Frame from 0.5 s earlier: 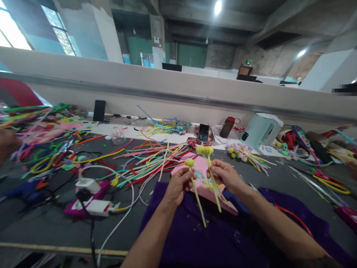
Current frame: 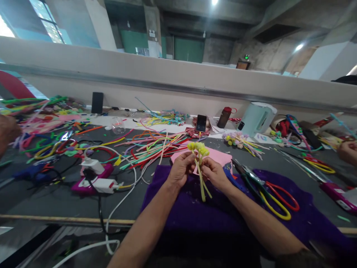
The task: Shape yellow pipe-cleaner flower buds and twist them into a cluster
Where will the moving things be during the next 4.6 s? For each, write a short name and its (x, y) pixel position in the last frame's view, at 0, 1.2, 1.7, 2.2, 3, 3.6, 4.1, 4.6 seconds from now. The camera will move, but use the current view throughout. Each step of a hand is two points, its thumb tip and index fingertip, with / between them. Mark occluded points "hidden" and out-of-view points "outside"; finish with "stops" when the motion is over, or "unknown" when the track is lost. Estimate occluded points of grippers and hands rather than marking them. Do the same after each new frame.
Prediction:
yellow pipe-cleaner flower bud: (200, 173) (207, 190) (193, 197) (201, 207) (202, 204) (198, 209) (193, 209) (192, 208)
pair of yellow pipe-cleaner flower buds: (203, 167) (219, 188) (208, 204) (226, 214) (225, 208) (221, 219) (211, 205) (208, 200)
left hand: (197, 155)/(197, 155) (214, 183)/(205, 170) (198, 205)/(192, 195) (205, 216)/(203, 213) (206, 209)/(205, 205) (204, 202)/(198, 196) (195, 188)/(190, 188) (193, 187)/(188, 186)
right hand: (201, 167)/(201, 169) (209, 185)/(204, 187) (203, 206)/(197, 204) (207, 218)/(204, 220) (205, 213)/(206, 216) (208, 209)/(204, 218) (199, 186)/(199, 196) (198, 183)/(195, 181)

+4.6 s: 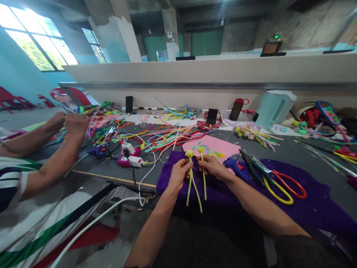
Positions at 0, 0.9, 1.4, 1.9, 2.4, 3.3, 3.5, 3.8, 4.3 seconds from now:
yellow pipe-cleaner flower bud: (192, 179) (194, 174) (198, 172) (198, 171) (196, 163) (196, 169) (197, 171) (198, 171) (195, 163)
pair of yellow pipe-cleaner flower buds: (202, 172) (198, 174) (201, 169) (204, 163) (205, 159) (206, 163) (206, 166) (206, 165) (208, 161)
left hand: (193, 163)/(191, 164) (196, 161)/(196, 160) (188, 142)/(182, 134) (193, 137)/(193, 134) (205, 144)/(204, 148) (197, 138)/(198, 141) (186, 134)/(186, 137) (183, 133)/(184, 135) (199, 140)/(202, 140)
right hand: (198, 162)/(196, 161) (195, 167)/(194, 167) (200, 158)/(204, 163) (202, 155)/(205, 159) (203, 151)/(203, 153) (204, 150)/(207, 154) (202, 152)/(206, 156) (203, 152)/(206, 156) (206, 148)/(207, 152)

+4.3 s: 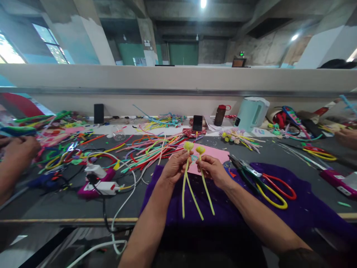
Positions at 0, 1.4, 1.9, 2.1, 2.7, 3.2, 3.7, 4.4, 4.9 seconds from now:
pair of yellow pipe-cleaner flower buds: (202, 177) (202, 174) (203, 170) (204, 169) (206, 171) (205, 173) (205, 174) (206, 174) (208, 171)
left hand: (190, 154)/(193, 153) (195, 156)/(195, 153) (198, 157)/(198, 161) (199, 159)/(200, 159) (198, 157)/(199, 156) (200, 159)/(200, 157) (201, 159)/(200, 157) (200, 160)/(200, 159) (200, 160)/(201, 157)

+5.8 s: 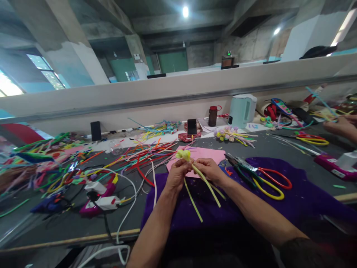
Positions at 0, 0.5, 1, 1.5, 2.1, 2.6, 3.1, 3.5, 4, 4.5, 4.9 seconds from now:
pair of yellow pipe-cleaner flower buds: (201, 175) (200, 177) (202, 175) (202, 174) (202, 174) (201, 175) (200, 174) (200, 174) (200, 173) (203, 163) (202, 170)
left hand: (192, 164)/(191, 162) (197, 166)/(195, 169) (197, 165)/(195, 167) (196, 164)/(196, 164) (196, 163)/(194, 164) (194, 162)/(190, 163) (193, 162)/(191, 164) (193, 162)/(192, 167) (193, 163)/(192, 169) (197, 167)/(199, 169) (195, 162)/(194, 166)
right hand: (194, 165)/(195, 171) (196, 163)/(198, 165) (197, 162)/(198, 164) (197, 162)/(196, 164) (197, 163)/(195, 161) (195, 166)/(195, 165) (194, 166)/(196, 165) (194, 166)/(195, 164) (195, 167)/(195, 164) (202, 157)/(204, 158) (197, 163)/(198, 163)

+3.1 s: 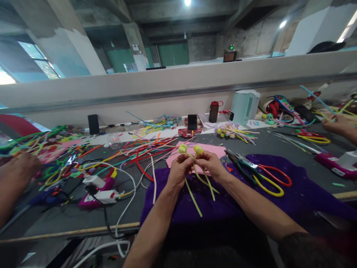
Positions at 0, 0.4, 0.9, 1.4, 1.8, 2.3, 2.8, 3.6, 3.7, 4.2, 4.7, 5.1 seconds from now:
pair of yellow pipe-cleaner flower buds: (201, 170) (200, 170) (201, 169) (205, 159) (203, 166) (201, 168) (200, 167) stops
left hand: (194, 158)/(191, 160) (194, 158)/(192, 163) (194, 159)/(193, 164) (198, 163)/(199, 165) (196, 158)/(195, 162) stops
right hand: (195, 162)/(196, 161) (195, 162)/(195, 160) (196, 163)/(196, 160) (204, 153)/(205, 154) (198, 159)/(199, 159) stops

